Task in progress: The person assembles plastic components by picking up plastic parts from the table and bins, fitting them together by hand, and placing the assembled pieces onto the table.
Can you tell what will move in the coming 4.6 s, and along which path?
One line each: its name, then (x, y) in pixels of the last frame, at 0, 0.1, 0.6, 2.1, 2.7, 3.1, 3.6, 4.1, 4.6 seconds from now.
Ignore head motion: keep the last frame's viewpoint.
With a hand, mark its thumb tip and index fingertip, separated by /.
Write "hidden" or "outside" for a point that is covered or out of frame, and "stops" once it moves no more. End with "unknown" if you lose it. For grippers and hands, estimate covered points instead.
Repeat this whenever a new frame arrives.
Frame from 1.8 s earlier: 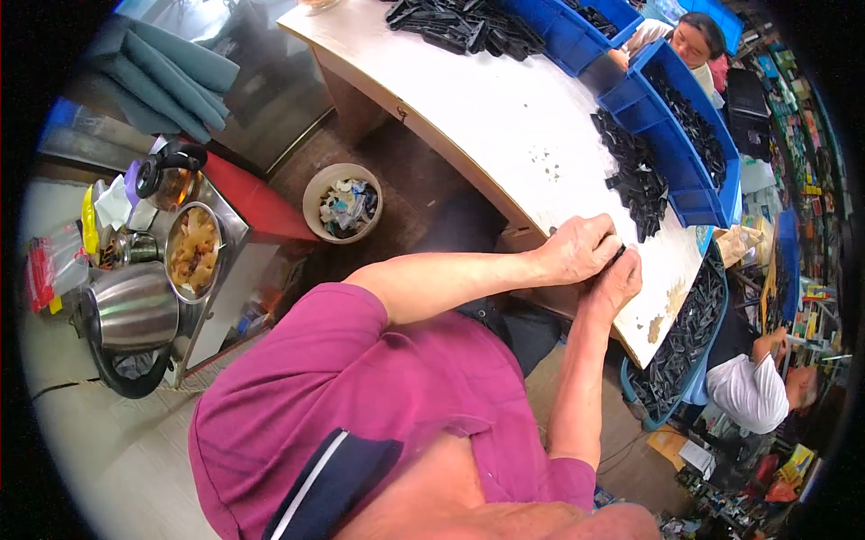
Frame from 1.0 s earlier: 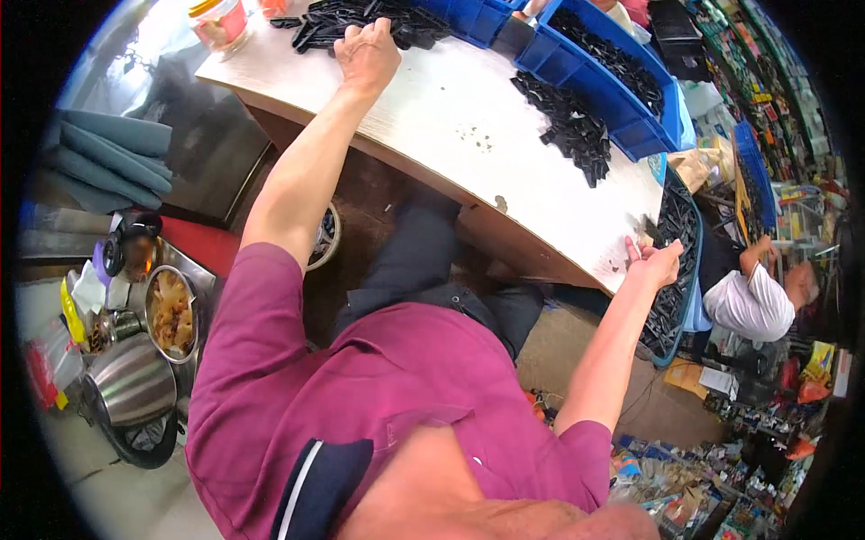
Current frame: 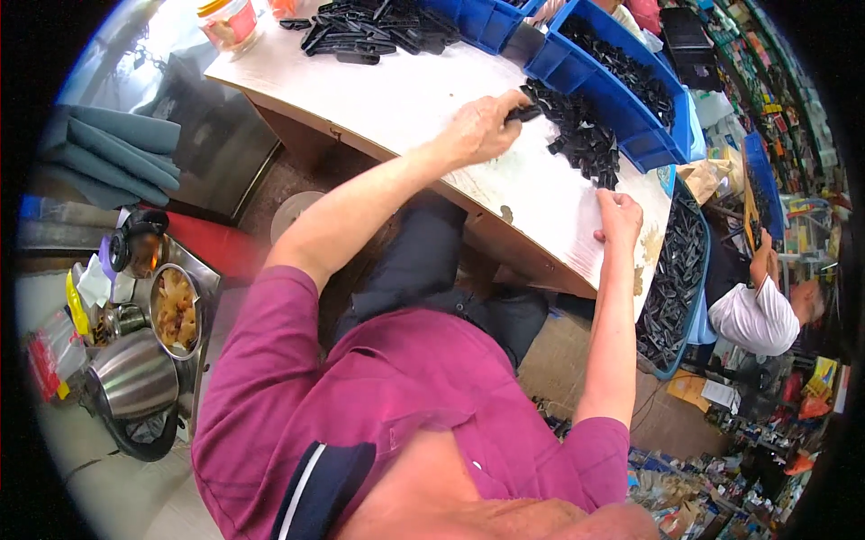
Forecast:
long black plastic shell: (524, 113) (535, 125) (547, 141) (506, 147) (521, 149) (551, 202) (562, 205) (556, 202) (553, 204)
left hand: (513, 122)/(520, 104) (523, 133)/(524, 115) (540, 151)/(556, 126) (546, 171)/(541, 168) (515, 153)/(510, 137) (546, 196)/(541, 187) (561, 196)/(553, 198) (554, 190)/(546, 192) (549, 187)/(540, 189)
right hand: (601, 189)/(606, 199) (605, 191)/(607, 202) (609, 198)/(603, 213) (557, 187)/(544, 196) (584, 193)/(564, 202) (600, 201)/(577, 208) (588, 201)/(569, 213) (582, 195)/(562, 208) (577, 198)/(559, 216)

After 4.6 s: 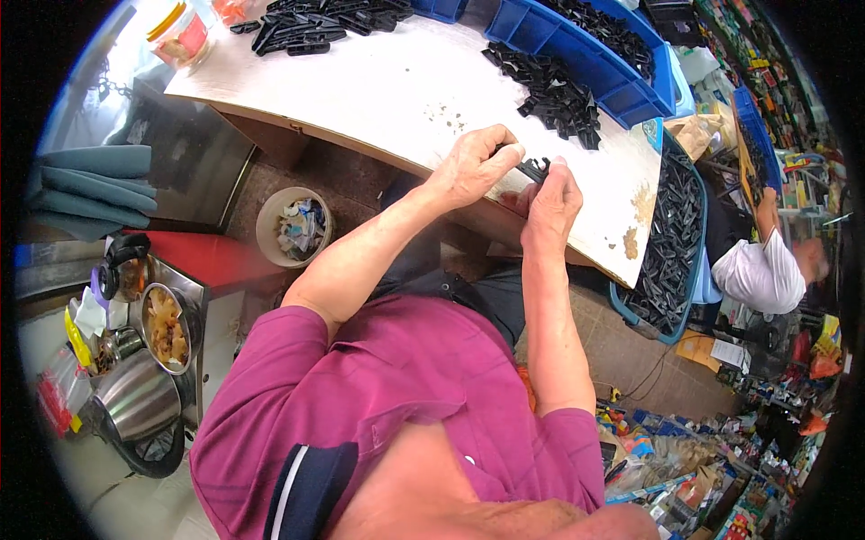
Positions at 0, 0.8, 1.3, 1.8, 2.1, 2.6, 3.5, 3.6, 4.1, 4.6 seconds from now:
long black plastic shell: (530, 170) (543, 174) (557, 171) hidden hidden hidden hidden hidden hidden hidden
small black plastic clip: (545, 166) (551, 169) (569, 175) hidden hidden hidden hidden hidden hidden hidden
long black plastic shell: hidden hidden hidden hidden hidden hidden (309, 45) (330, 48) (319, 57) (321, 65)
left hand: (523, 152)/(515, 155) (540, 153)/(535, 159) (533, 132)/(526, 123) (527, 110)/(525, 107) (539, 109)/(525, 108) (557, 125)/(546, 147) (339, 58)/(321, 53) (336, 64)/(322, 57) (320, 66)/(311, 54) (323, 73)/(310, 69)
right hand: (556, 161)/(539, 182) (565, 165)/(546, 179) (583, 171)/(559, 177) (681, 216)/(667, 219) (607, 162)/(600, 160) (555, 146)/(547, 146) (573, 144)/(559, 172) stops

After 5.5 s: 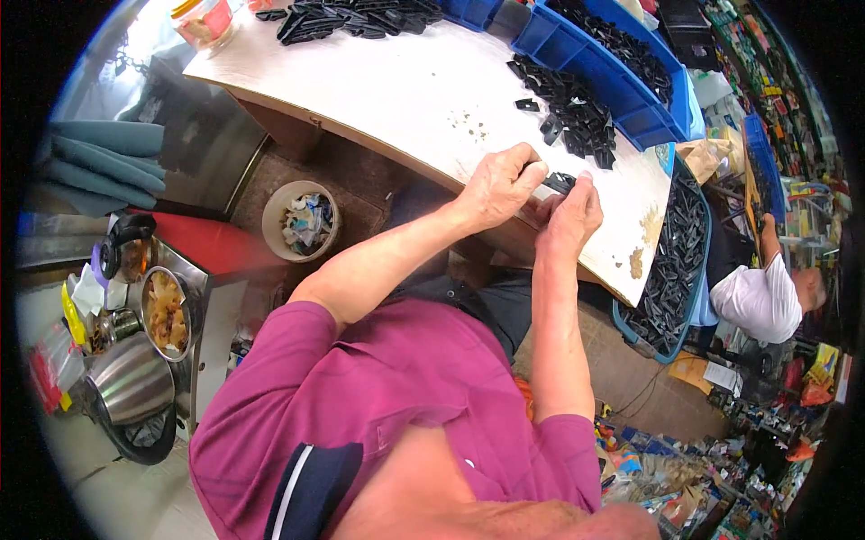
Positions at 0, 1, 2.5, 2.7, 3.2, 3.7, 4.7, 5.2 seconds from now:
long black plastic shell: (556, 182) (616, 196) hidden hidden hidden hidden hidden hidden
small black plastic clip: (568, 181) (625, 203) hidden hidden hidden hidden hidden hidden
long black plastic shell: hidden hidden hidden hidden hidden hidden (427, 75) (546, 157)
small black plastic clip: hidden hidden hidden hidden (568, 137) (577, 159) (570, 160) (567, 160)
left hand: (543, 170)/(537, 173) (526, 98)/(522, 92) (545, 123)/(553, 118) (549, 129)/(554, 127) (565, 147)/(573, 128) (324, 38)/(325, 24) (422, 78)/(413, 72) (536, 142)/(534, 152)
right hand: (589, 175)/(565, 183) (641, 203)/(616, 198) (568, 146)/(565, 160) (572, 146)/(567, 160) (579, 140)/(564, 158) (590, 155)/(573, 171) (581, 157)/(565, 170) (583, 161)/(565, 174)

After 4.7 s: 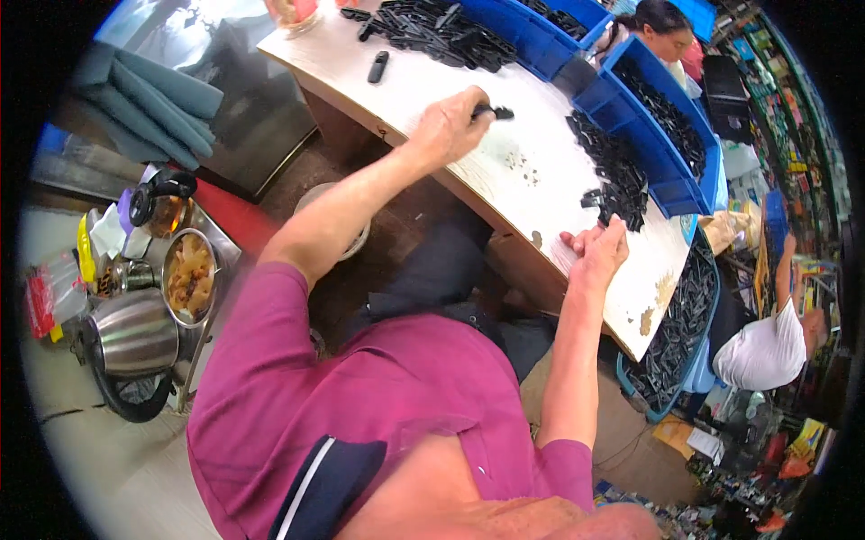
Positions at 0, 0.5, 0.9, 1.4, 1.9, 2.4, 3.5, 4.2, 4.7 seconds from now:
long black plastic shell: (493, 112) (585, 211) (586, 218) (594, 227) (625, 233) hidden hidden hidden hidden
small black plastic clip: (605, 217) (603, 217) (598, 220) (600, 226) (632, 243) hidden hidden hidden hidden
long black plastic shell: (378, 66) (378, 66) (378, 66) (378, 66) (378, 66) (378, 66) (378, 66) (555, 181) (595, 228)
small black plastic clip: (592, 198) (592, 198) (592, 198) (592, 198) (596, 193) hidden (614, 227) (613, 231) (603, 224)
left hand: (489, 114)/(481, 106) (580, 196)/(575, 204) (580, 198)/(574, 206) (592, 210)/(584, 215) (600, 201)/(603, 184) (598, 191)/(592, 185) (515, 128)/(491, 104) (546, 176)/(539, 170) (593, 216)/(586, 217)
right hand: (616, 215)/(599, 226) (617, 220)/(599, 230) (613, 225)/(597, 231) (612, 228)/(597, 237) (644, 252)/(628, 250) (661, 264)/(653, 265) (625, 227)/(611, 239) (626, 232)/(606, 240) (619, 227)/(601, 230)

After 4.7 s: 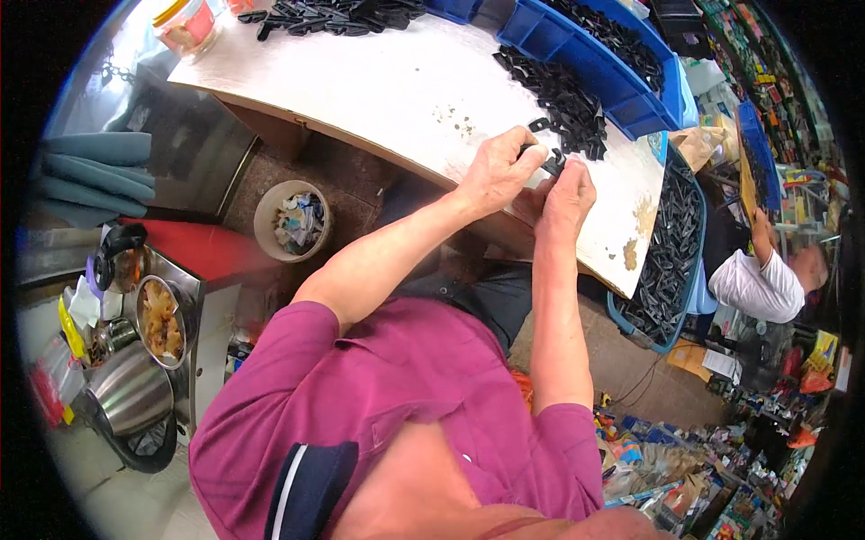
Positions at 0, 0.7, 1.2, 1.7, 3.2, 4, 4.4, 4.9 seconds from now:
long black plastic shell: (547, 163) (559, 170) (603, 176) hidden hidden hidden hidden hidden
small black plastic clip: (558, 158) (565, 168) (611, 183) hidden hidden hidden hidden hidden
long black plastic shell: hidden hidden hidden hidden (462, 86) (555, 176) (563, 187) (568, 188)
left hand: (543, 151)/(537, 154) (558, 159)/(548, 162) (533, 118)/(532, 114) (554, 148)/(566, 124) (470, 94)/(462, 75) (547, 158)/(543, 166) (559, 170)/(556, 179) (562, 164)/(557, 174)
right hand: (576, 157)/(557, 165) (578, 164)/(560, 173) (627, 186)/(605, 182) (625, 178)/(601, 179) (590, 171)/(569, 183) (586, 179)/(566, 185) (587, 184)/(570, 192) (592, 186)/(573, 194)

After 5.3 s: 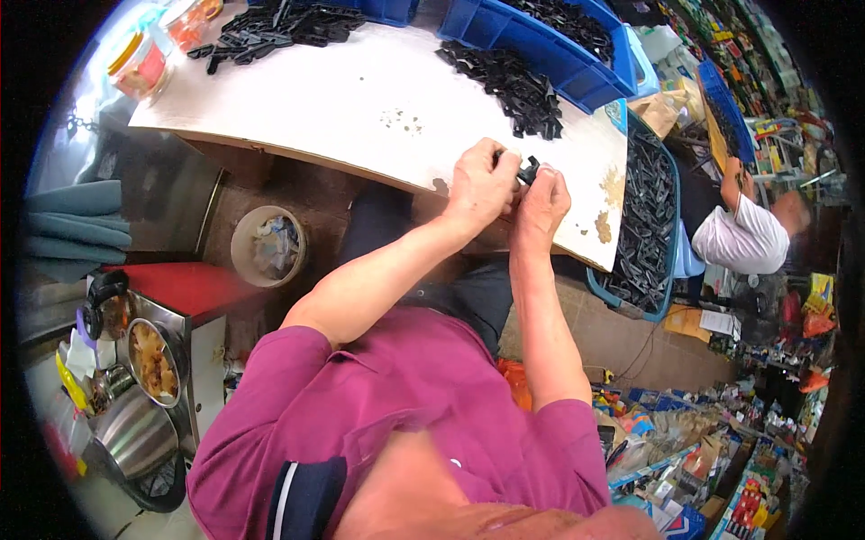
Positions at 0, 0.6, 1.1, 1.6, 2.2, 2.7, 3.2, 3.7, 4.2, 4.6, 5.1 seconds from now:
small black plastic clip: hidden hidden hidden hidden hidden hidden (485, 120) (490, 131) (495, 141) stops
left hand: (517, 153)/(511, 163) (509, 144)/(507, 157) (507, 146)/(506, 158) (528, 162)/(523, 170) (522, 137)/(524, 133) (491, 137)/(500, 128) (476, 132)/(481, 116) (494, 152)/(506, 123) (486, 146)/(483, 132) (486, 148)/(485, 143) (374, 54)/(371, 33)
right hand: (548, 167)/(532, 179) (555, 168)/(537, 182) (550, 169)/(534, 184) (554, 170)/(539, 187) (663, 205)/(643, 210) (567, 154)/(557, 165) (516, 129)/(508, 145) (507, 137)/(499, 154) (512, 140)/(503, 150) (511, 132)/(499, 153) (512, 133)/(497, 155)

